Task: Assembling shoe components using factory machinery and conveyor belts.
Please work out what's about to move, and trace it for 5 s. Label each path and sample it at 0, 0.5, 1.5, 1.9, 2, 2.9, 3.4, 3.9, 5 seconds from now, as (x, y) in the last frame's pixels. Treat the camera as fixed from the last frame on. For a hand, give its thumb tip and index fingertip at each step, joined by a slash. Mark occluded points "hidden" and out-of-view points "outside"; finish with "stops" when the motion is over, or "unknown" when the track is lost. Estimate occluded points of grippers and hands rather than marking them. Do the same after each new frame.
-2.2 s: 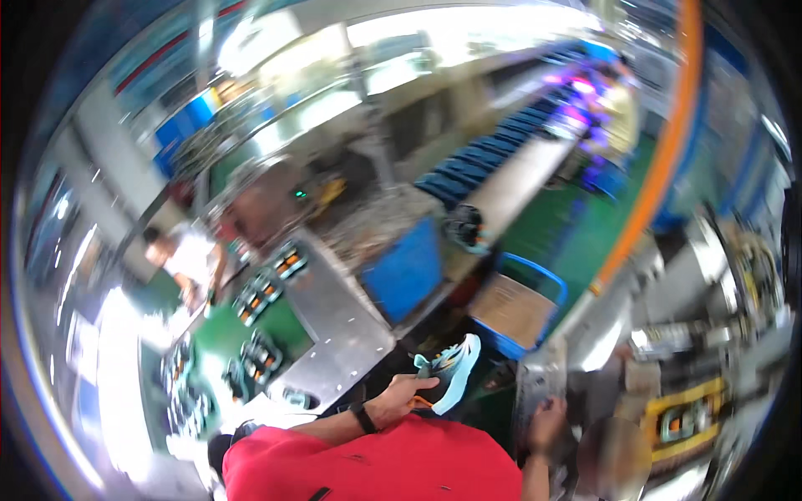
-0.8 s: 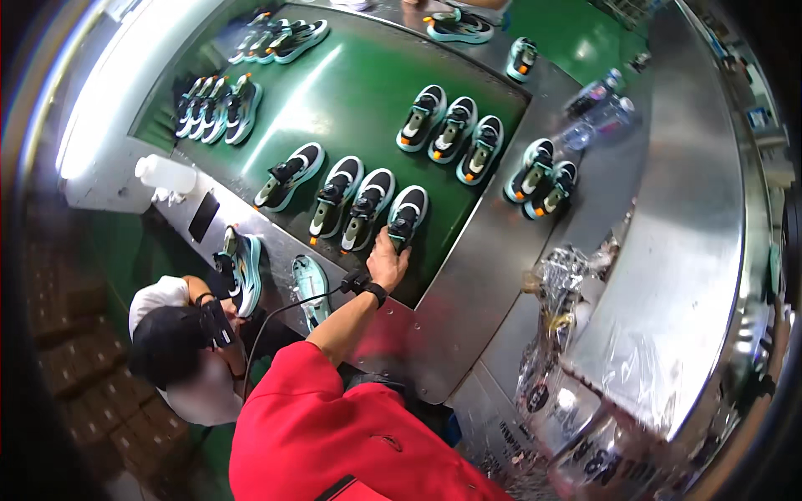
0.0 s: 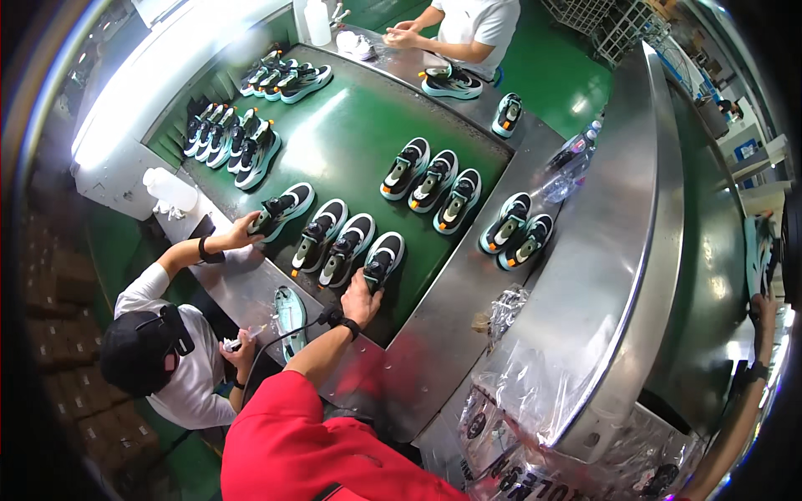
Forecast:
black and turquoise sneaker: (382, 262) (362, 255) stops
black and turquoise sneaker: (759, 257) (747, 248) hidden hidden hidden outside hidden hidden hidden
black and turquoise sneaker: hidden hidden outside outside outside outside outside outside (373, 458)
left hand: (381, 290)/(363, 267) (360, 286)/(351, 267) outside outside outside outside outside outside (365, 461)/(365, 456)
right hand: (756, 300)/(764, 284) (742, 225)/(751, 227) outside outside outside outside outside outside outside

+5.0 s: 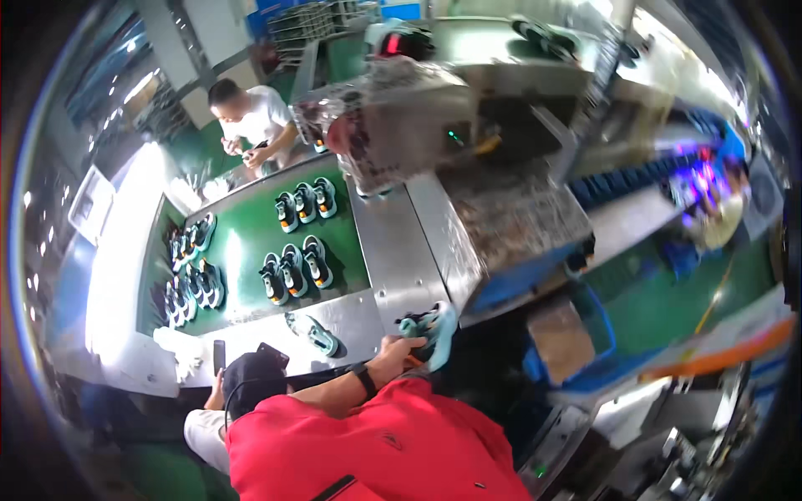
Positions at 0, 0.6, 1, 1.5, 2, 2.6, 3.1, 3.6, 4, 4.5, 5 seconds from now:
black and turquoise sneaker: (429, 334) (345, 207) (329, 194) stops
black and turquoise sneaker: (401, 41) (401, 41) (398, 46) (535, 41) (650, 421) outside outside outside outside stops
black and turquoise sneaker: hidden hidden hidden hidden hidden outside outside (648, 426) (568, 426) (408, 323) (324, 259)
left hand: (425, 340)/(425, 342) (350, 208)/(350, 215) (378, 243)/(378, 240) (448, 202)/(494, 222) (633, 423)/(645, 414) outside outside (606, 419)/(609, 406) (542, 418)/(539, 416) (407, 326)/(402, 326) (340, 274)/(322, 271)
right hand: (669, 495)/(681, 495) (527, 39)/(492, 14) (383, 46)/(365, 36) outside (643, 480)/(662, 451) outside unknown

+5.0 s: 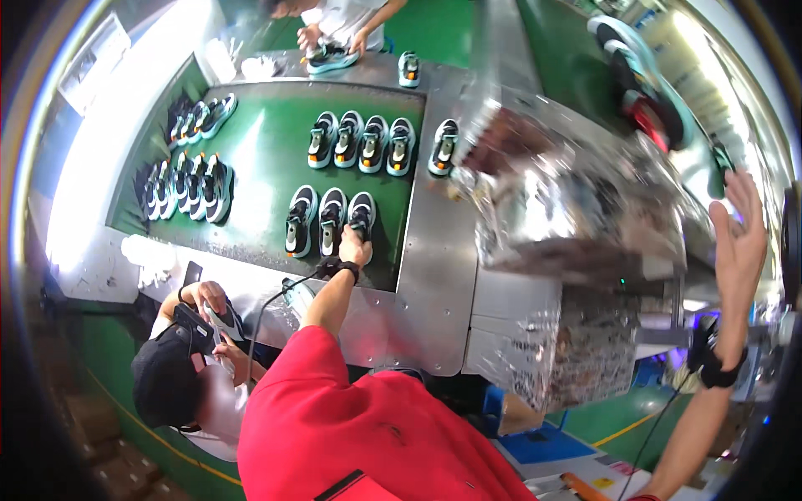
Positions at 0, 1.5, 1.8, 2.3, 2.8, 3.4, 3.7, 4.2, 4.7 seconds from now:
black and turquoise sneaker: (639, 85) outside outside outside outside outside outside hidden hidden
black and turquoise sneaker: hidden hidden outside outside outside outside outside (429, 398) (373, 228)
left hand: (369, 242)/(350, 227) outside outside outside outside outside (486, 497)/(485, 491) (415, 365)/(407, 360) (379, 250)/(362, 231)
right hand: (720, 204)/(738, 174) outside outside outside outside outside outside (506, 497)/(511, 496) (746, 271)/(749, 260)

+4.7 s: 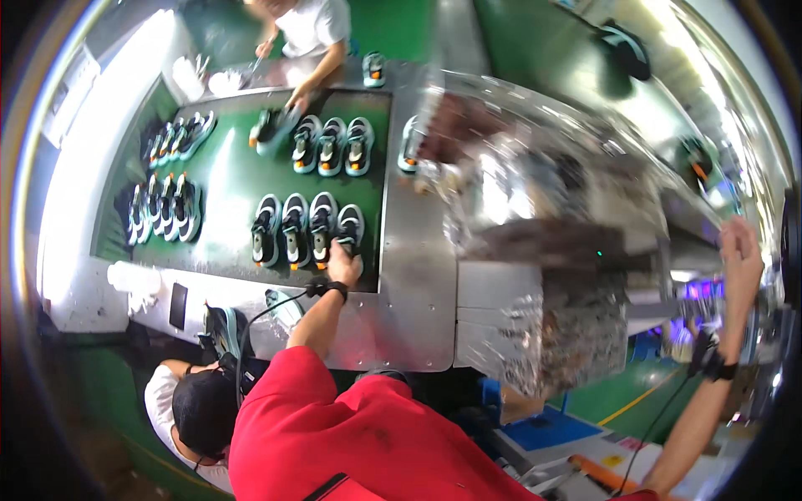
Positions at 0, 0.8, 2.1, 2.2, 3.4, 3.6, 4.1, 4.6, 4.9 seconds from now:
black and turquoise sneaker: (623, 53) (613, 31) outside outside outside outside outside hidden hidden
black and turquoise sneaker: hidden hidden outside outside outside outside outside (422, 358) (390, 234)
left hand: (359, 254)/(340, 237) (354, 255)/(336, 236) outside outside outside outside/(541, 496) (475, 485)/(480, 473) (408, 337)/(403, 333) (390, 231)/(386, 234)
right hand: (731, 235)/(734, 224) (629, 57)/(633, 25) outside outside outside outside (473, 490)/(478, 489) (599, 465)/(610, 462) (723, 297)/(747, 265)

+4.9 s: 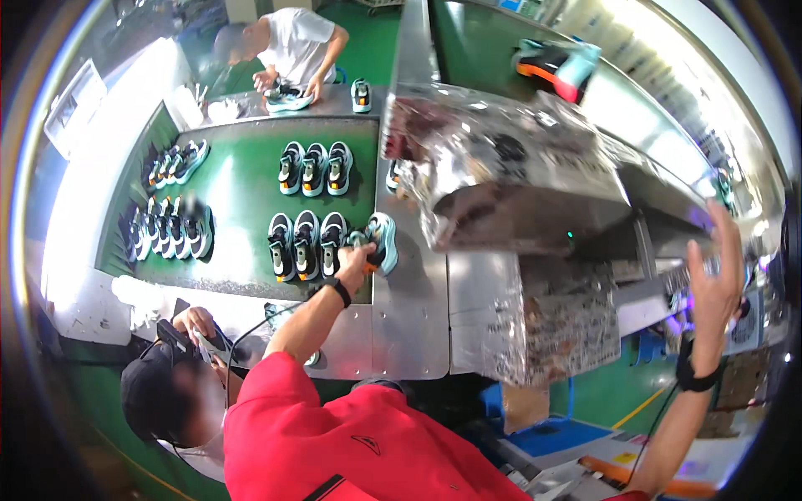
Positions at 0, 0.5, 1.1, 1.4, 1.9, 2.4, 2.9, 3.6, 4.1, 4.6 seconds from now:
black and turquoise sneaker: hidden hidden hidden hidden hidden hidden outside outside (534, 500) (425, 417)
black and turquoise sneaker: (375, 244) (358, 168) hidden hidden hidden hidden hidden hidden hidden (379, 239)
black and turquoise sneaker: (556, 66) (572, 69) (630, 108) (607, 88) (727, 369) outside outside outside outside outside
left hand: (377, 246)/(374, 248) (369, 197)/(358, 183) (425, 296)/(424, 291) (436, 308)/(438, 302) (631, 343)/(632, 314) outside outside outside (506, 481)/(504, 479) (412, 399)/(411, 398)
right hand: (699, 251)/(716, 211) (596, 98)/(588, 50) (643, 92)/(647, 88) (608, 69)/(617, 68) (702, 410)/(746, 368) outside outside outside outside (488, 494)/(495, 492)

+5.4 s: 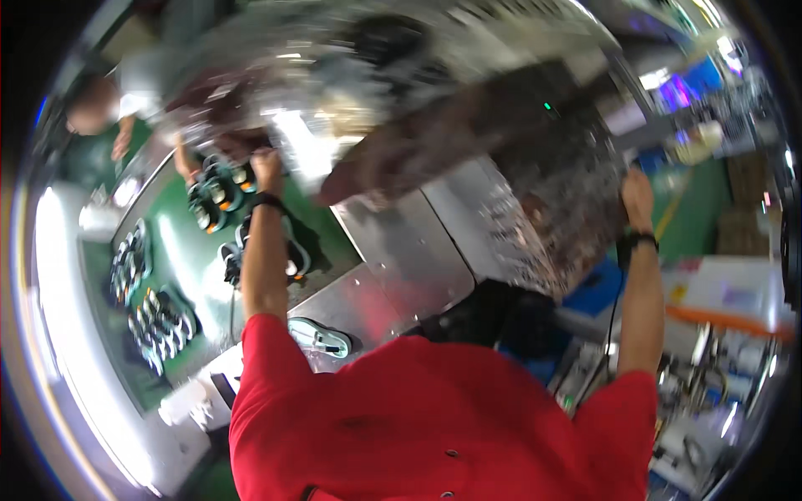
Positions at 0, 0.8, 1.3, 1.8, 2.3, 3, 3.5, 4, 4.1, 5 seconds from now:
black and turquoise sneaker: (244, 169) (351, 165) stops
left hand: (280, 146)/(283, 152) (601, 243)/(612, 202) (598, 247)/(604, 207) (592, 242)/(597, 206) (595, 240)/(597, 205) (595, 240)/(597, 206) (599, 238)/(601, 203) (597, 231)/(597, 202) (597, 229)/(597, 203) (600, 223)/(594, 198)
right hand: (631, 172)/(627, 173) (623, 157)/(620, 167) stops

